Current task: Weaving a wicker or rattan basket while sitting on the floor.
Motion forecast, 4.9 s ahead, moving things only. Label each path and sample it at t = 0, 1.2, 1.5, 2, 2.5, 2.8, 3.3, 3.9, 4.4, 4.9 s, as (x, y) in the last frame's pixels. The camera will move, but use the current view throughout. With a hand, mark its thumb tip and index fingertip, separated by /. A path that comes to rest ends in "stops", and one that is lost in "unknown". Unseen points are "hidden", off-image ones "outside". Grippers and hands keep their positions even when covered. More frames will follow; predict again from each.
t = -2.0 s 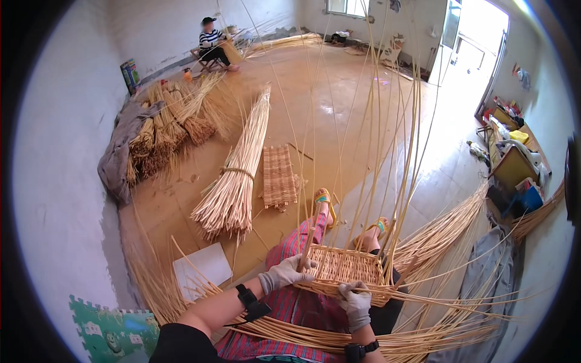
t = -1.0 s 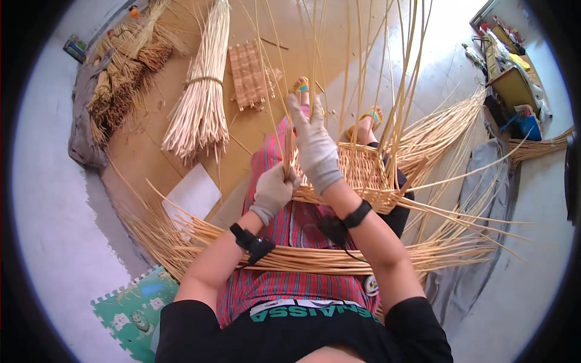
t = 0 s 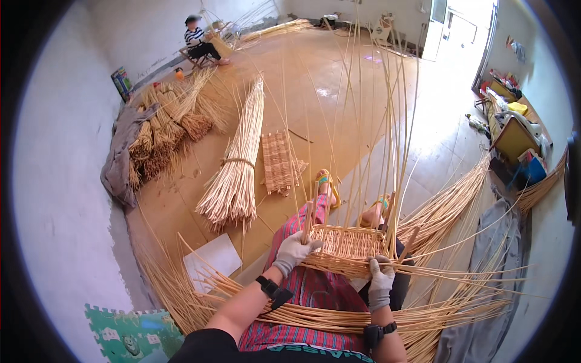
partly woven wicker basket: (345, 248) (347, 248) (349, 249) (355, 250) (342, 249) (342, 248) (351, 252) (345, 262) (355, 265) (355, 258)
left hand: (319, 243)/(307, 245) (341, 254)/(336, 259) (341, 252)/(336, 256) (337, 234)/(336, 237) (369, 248)/(363, 260) (369, 257)/(365, 259) (296, 234)/(306, 240) (387, 305)/(400, 259) (292, 246)/(308, 249) (251, 248)/(254, 246)
right hand: (373, 261)/(376, 257) (386, 253)/(387, 249) (393, 262)/(388, 262) (403, 259)/(401, 259) (382, 205)/(385, 186) (400, 283)/(396, 281) (381, 270)/(378, 251) (357, 298)/(377, 267) (362, 294)/(383, 275) (375, 291)/(389, 285)

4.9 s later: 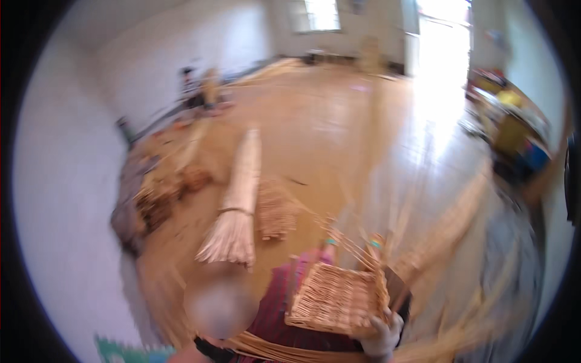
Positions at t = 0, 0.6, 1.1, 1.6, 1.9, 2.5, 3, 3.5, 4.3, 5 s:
partly woven wicker basket: (338, 298) (341, 304) (346, 305) (351, 305) (349, 303) (350, 302) (349, 302) (349, 300) (340, 302) (328, 290)
left hand: (240, 291)/(243, 289) outside outside outside outside outside outside outside (296, 279)/(302, 261) (303, 290)/(294, 270)
right hand: (361, 327)/(374, 321) (364, 332)/(382, 317) (364, 333)/(383, 318) (369, 334)/(386, 320) (368, 334)/(384, 320) (358, 353)/(356, 333) (356, 353)/(357, 336) outside/(369, 355) (364, 329)/(398, 308) (344, 312)/(360, 285)

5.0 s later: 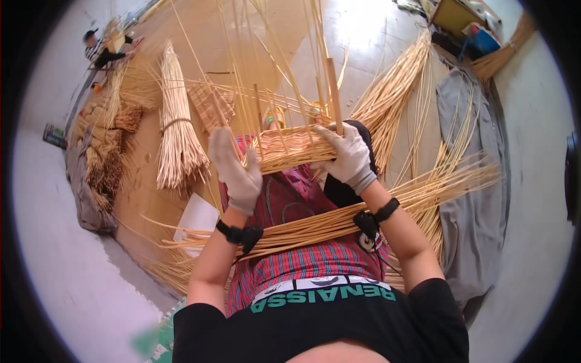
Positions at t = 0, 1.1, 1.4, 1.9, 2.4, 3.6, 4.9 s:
left hand: (261, 149)/(244, 129) (294, 158)/(315, 128) (295, 163)/(315, 133) (344, 169)/(329, 138) (320, 168)/(323, 139) (276, 196)/(278, 189) (274, 195)/(276, 189)
right hand: (314, 165)/(319, 128) (343, 89)/(337, 86) (320, 98)/(318, 110) (351, 81)/(329, 89) (344, 113)/(345, 104) (306, 224)/(307, 218) (298, 221)/(300, 217)

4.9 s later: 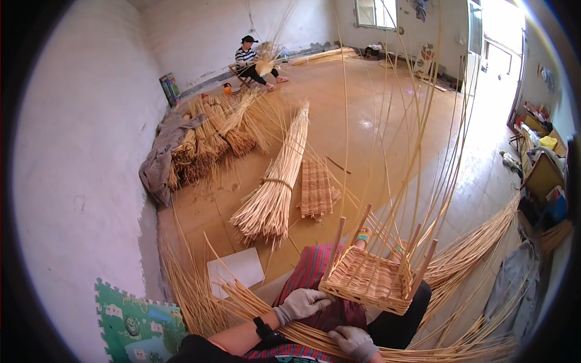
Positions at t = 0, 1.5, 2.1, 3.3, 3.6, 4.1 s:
single long wicker strand: hidden (418, 326) (449, 319) (472, 292) (435, 201) (469, 279)
left hand: (329, 304)/(332, 300) (338, 314)/(342, 309) (346, 319)/(344, 321) (386, 296)/(381, 293) (390, 287)/(378, 290) (380, 306)/(398, 284)
right hand: (332, 333)/(334, 330) (376, 317)/(377, 310) (406, 316)/(408, 312) (435, 292)/(436, 287) (428, 231)/(434, 214) (389, 312)/(414, 282)

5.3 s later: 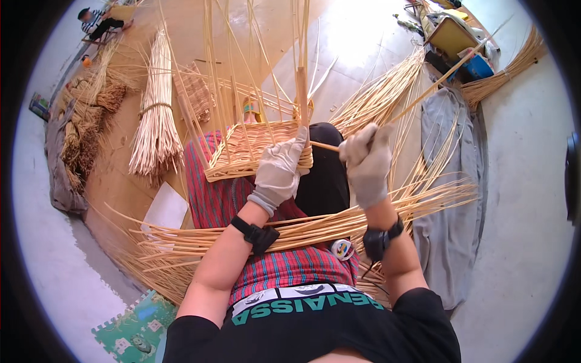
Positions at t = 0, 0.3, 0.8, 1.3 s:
partly woven wicker basket: (259, 148) (260, 148) (277, 144) (265, 142)
single long wicker strand: (407, 110) (191, 225) hidden hidden
left hand: (301, 167)/(302, 128) (301, 159)/(294, 139) (278, 106)/(276, 111) (291, 138)/(292, 110)
right hand: (383, 131)/(355, 145) (261, 158)/(268, 133) (291, 150)/(309, 133) (311, 134)/(314, 130)

